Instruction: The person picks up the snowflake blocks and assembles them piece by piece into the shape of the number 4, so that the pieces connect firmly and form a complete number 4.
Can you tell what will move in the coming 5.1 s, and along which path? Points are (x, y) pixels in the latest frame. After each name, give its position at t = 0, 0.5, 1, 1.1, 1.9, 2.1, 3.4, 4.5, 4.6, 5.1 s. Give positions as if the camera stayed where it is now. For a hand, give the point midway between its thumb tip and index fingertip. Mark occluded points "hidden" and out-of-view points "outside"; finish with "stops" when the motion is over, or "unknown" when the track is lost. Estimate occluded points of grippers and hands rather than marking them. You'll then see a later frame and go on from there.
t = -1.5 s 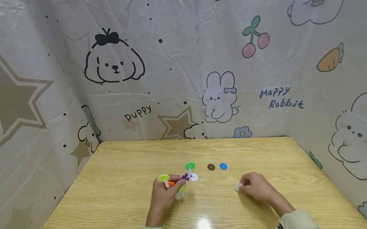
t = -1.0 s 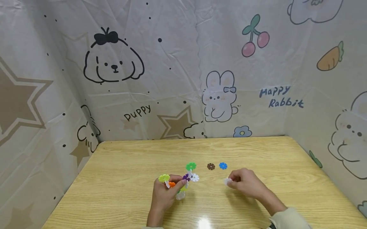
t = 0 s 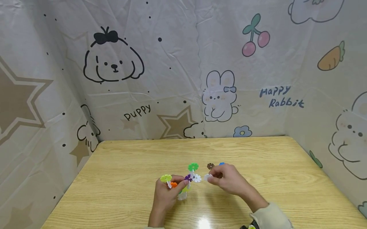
multicolored snowflake block assembly: (185, 181) (185, 182) (186, 182) (186, 182) (186, 182) (188, 182) (194, 184) (194, 174) stops
white snowflake block: (208, 177) (205, 179) (205, 180) (205, 180) (203, 181) (202, 182) hidden (206, 184) stops
left hand: (187, 178) (188, 178) (188, 179) (188, 179) (188, 180) (189, 180) (195, 183) (183, 171) stops
right hand: (207, 178) (204, 179) (203, 179) (202, 180) (204, 175) (203, 174) (199, 183) (204, 174) stops

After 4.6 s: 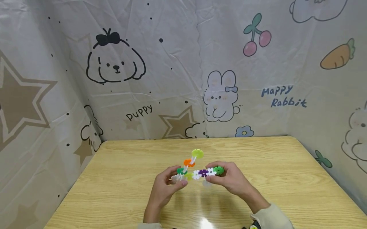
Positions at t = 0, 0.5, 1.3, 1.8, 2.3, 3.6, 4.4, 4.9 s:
multicolored snowflake block assembly: (196, 173) (194, 172) (188, 173) (186, 174) (183, 174) (177, 177) (175, 179) (174, 179)
white snowflake block: (206, 183) (204, 183) (196, 185) (192, 187) (188, 187) (179, 190) (177, 191) (176, 192)
left hand: (184, 172) (184, 173) (191, 173) (189, 174) (186, 174) (179, 177) (176, 180) (176, 181)
right hand: (205, 172) (203, 171) (197, 173) (194, 174) (196, 175) (215, 164) (212, 167) (211, 166)

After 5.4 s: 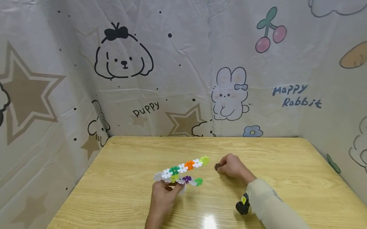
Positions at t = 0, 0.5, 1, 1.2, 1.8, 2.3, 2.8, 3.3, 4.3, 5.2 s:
multicolored snowflake block assembly: (180, 177) (184, 175) (186, 173) (187, 172) (190, 172) (192, 173) (193, 173) (194, 174) (193, 173) (186, 175)
white snowflake block: (182, 190) (186, 187) (188, 184) (189, 184) hidden hidden hidden hidden hidden (187, 193)
brown snowflake block: (217, 167) (221, 167) (216, 167) (214, 167) (209, 168) (204, 168) (202, 169) (201, 171) (202, 169) (195, 170)
left hand: (183, 179) (186, 176) (188, 175) (188, 175) (193, 174) (195, 174) (196, 175) (196, 174) (196, 174) (189, 178)
right hand: (217, 168) (221, 169) (217, 169) (214, 169) (210, 169) (205, 170) (202, 169) (203, 172) (203, 173) (225, 161)

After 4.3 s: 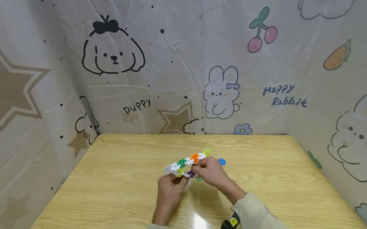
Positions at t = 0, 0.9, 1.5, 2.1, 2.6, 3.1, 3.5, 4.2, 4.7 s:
multicolored snowflake block assembly: (185, 171) (178, 174) (174, 176) (173, 179) (174, 180) (176, 179) (177, 179) (185, 177) (188, 177)
white snowflake block: hidden (178, 191) (175, 193) (173, 197) (174, 196) (175, 195) (177, 195) (184, 195) (188, 194)
brown snowflake block: (193, 168) (186, 169) (184, 171) (182, 175) (184, 175) (185, 174) (187, 174) (194, 173) (198, 173)
blue snowflake block: (222, 162) (222, 162) (222, 162) (221, 162) (222, 161) (223, 163) (223, 165) (218, 168) (212, 170)
left hand: (188, 173) (181, 177) (178, 179) (176, 183) (177, 183) (178, 182) (180, 181) (187, 180) (191, 180)
right hand: (194, 171) (216, 159) (221, 158) (220, 161) (221, 161) (222, 165) (221, 166) (215, 169) (209, 170)

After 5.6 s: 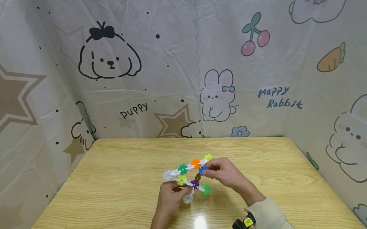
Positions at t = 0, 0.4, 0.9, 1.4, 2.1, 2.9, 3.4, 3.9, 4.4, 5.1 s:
multicolored snowflake block assembly: (188, 181) (189, 181) (189, 181) (189, 182) (189, 182) (185, 180) (186, 180) (187, 179) (192, 178) (196, 182)
white snowflake block: (188, 198) (188, 198) (187, 200) (187, 200) (187, 200) (186, 196) (188, 195) (190, 193) (195, 193) (203, 197)
blue snowflake block: (203, 170) (202, 171) (202, 172) (201, 174) (200, 175) (196, 169) (197, 168) (199, 167) (202, 166) (205, 171)
left hand: (191, 184) (191, 184) (191, 184) (192, 185) (190, 186) (188, 182) (189, 181) (190, 180) (184, 179) (184, 178)
right hand: (202, 172) (201, 172) (202, 174) (201, 175) (200, 176) (195, 178) (192, 182) (194, 180) (198, 180) (203, 183)

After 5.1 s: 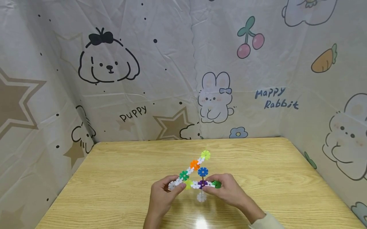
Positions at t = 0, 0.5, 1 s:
white snowflake block: (201, 197) (202, 202) (203, 205)

